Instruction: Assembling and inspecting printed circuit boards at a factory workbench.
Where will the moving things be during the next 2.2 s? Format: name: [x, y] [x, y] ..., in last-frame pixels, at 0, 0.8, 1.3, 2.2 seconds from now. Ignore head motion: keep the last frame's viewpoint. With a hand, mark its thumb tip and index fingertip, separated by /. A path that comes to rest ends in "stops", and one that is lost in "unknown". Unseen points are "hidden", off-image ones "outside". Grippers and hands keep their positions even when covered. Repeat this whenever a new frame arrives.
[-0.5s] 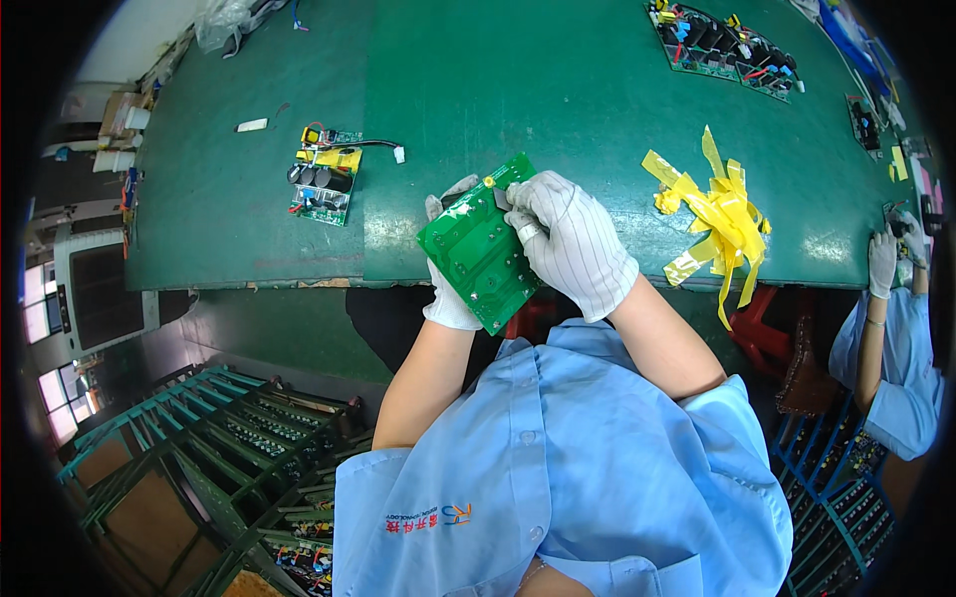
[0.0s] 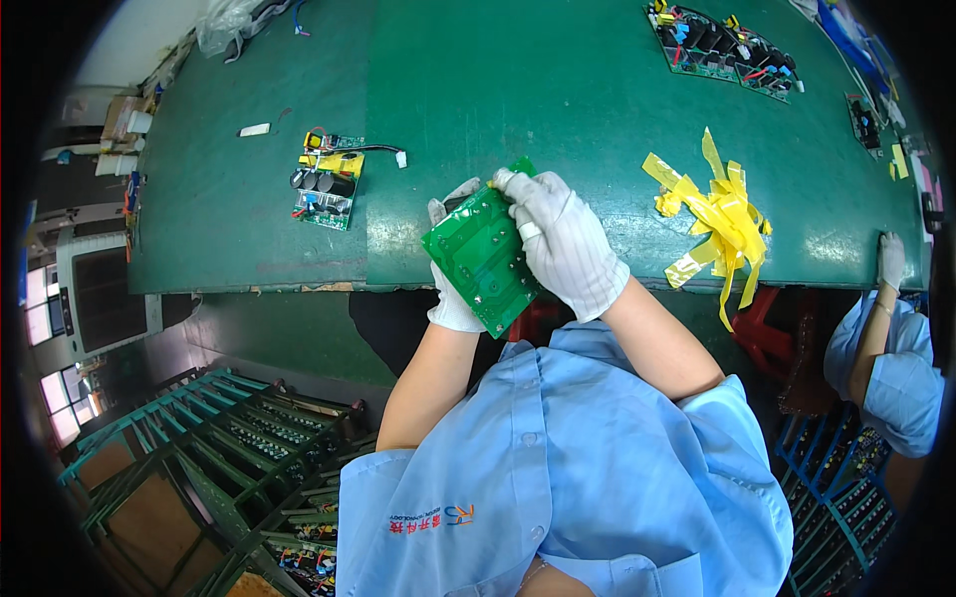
green circuit board with capacitors and wires: [487, 251] [472, 214] [530, 235] [797, 193]
left hand: [428, 206]/[471, 182] [400, 185]/[439, 160] [460, 226]/[443, 168] [345, 180]/[329, 176]
right hand: [523, 212]/[505, 181] [693, 234]/[695, 195] [576, 247]/[571, 210] [821, 208]/[828, 211]

